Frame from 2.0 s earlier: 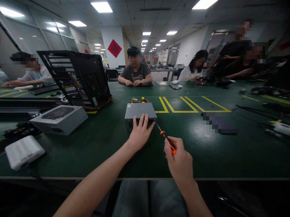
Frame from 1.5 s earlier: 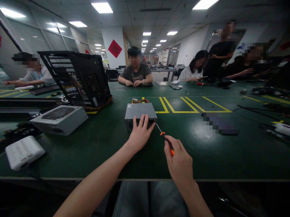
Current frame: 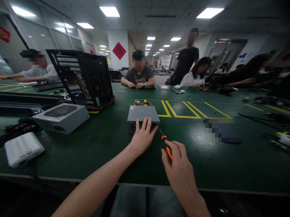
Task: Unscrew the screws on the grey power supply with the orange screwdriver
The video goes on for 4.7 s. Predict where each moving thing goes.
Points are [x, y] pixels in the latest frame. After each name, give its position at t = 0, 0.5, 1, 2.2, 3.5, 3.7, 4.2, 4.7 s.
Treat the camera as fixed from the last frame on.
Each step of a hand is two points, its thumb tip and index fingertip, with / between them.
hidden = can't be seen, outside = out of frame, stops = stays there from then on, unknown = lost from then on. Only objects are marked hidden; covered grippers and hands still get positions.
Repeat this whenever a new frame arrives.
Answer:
left hand: [152, 134]/[158, 126] [153, 135]/[157, 126] [153, 135]/[158, 126] [156, 126]/[154, 120] stops
right hand: [165, 149]/[165, 141] [166, 149]/[166, 143] [165, 149]/[166, 144] [165, 149]/[167, 146] [162, 146]/[162, 148] [164, 145]/[164, 146] [164, 152]/[166, 142] [171, 151]/[169, 144]

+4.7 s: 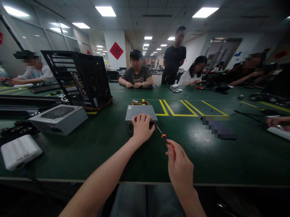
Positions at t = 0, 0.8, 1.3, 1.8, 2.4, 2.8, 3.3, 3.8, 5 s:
orange and black screwdriver: [167, 142] [162, 143] [163, 143] [161, 146] [166, 144] [164, 145] [164, 145] [167, 144] [167, 143]
right hand: [168, 148]/[166, 142] [161, 150]/[160, 141] [163, 150]/[162, 141] [161, 151]/[161, 143] [167, 148]/[166, 143] [161, 150]/[164, 144] [162, 150]/[160, 143] [165, 149]/[166, 142] [165, 149]/[166, 142]

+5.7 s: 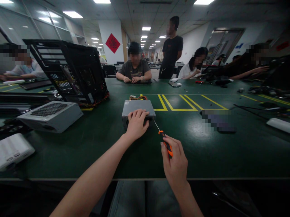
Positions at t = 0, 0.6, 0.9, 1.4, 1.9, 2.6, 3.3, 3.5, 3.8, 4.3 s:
orange and black screwdriver: [165, 139] [165, 139] [166, 140] [156, 141] [155, 139] [149, 139] [153, 138] [152, 140] [151, 139] [150, 140]
left hand: [148, 120]/[149, 114] [151, 120]/[149, 113] [151, 119]/[149, 114] [144, 124]/[147, 112] [142, 121]/[147, 112] stops
right hand: [163, 145]/[163, 139] [164, 146]/[164, 138] [165, 146]/[165, 139] [156, 149]/[153, 141] [154, 146]/[151, 138] [149, 147]/[145, 137] [152, 146]/[151, 137] [151, 148]/[152, 137] [150, 148]/[149, 137] [148, 149]/[147, 137]

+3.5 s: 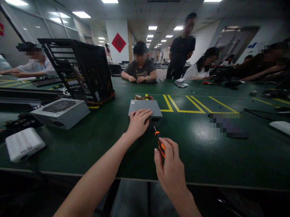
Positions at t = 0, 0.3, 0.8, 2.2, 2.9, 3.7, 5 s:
right hand: [159, 150]/[159, 138] [158, 150]/[157, 138] [156, 151]/[155, 139] [155, 151]/[151, 142] [157, 156]/[156, 143] [158, 156]/[154, 144] [156, 156]/[157, 146]

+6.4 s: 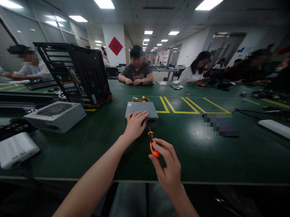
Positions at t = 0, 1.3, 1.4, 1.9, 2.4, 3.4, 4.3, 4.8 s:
orange and black screwdriver: [152, 140] [155, 140] [157, 140] [155, 141] [152, 141] [153, 134] [152, 137] [151, 138]
right hand: [153, 156]/[152, 145] [154, 153]/[149, 140] [154, 153]/[148, 142] [151, 156]/[153, 143] [152, 156]/[152, 145] [152, 144]/[148, 141] [151, 149]/[149, 141] [150, 153]/[147, 143]

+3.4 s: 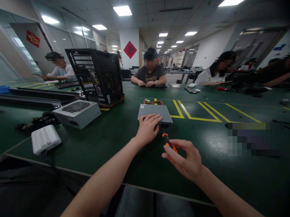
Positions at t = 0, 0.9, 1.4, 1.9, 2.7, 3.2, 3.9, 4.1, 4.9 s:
orange and black screwdriver: [168, 142] [167, 144] [166, 145] [166, 147] [168, 148] [168, 148] stops
right hand: [166, 152]/[163, 148] [165, 158]/[164, 149] [164, 161]/[162, 150] [163, 165]/[162, 152] [162, 163]/[166, 149] [162, 167]/[165, 152] [165, 167]/[164, 151] [163, 167]/[162, 153] [161, 169]/[165, 152]

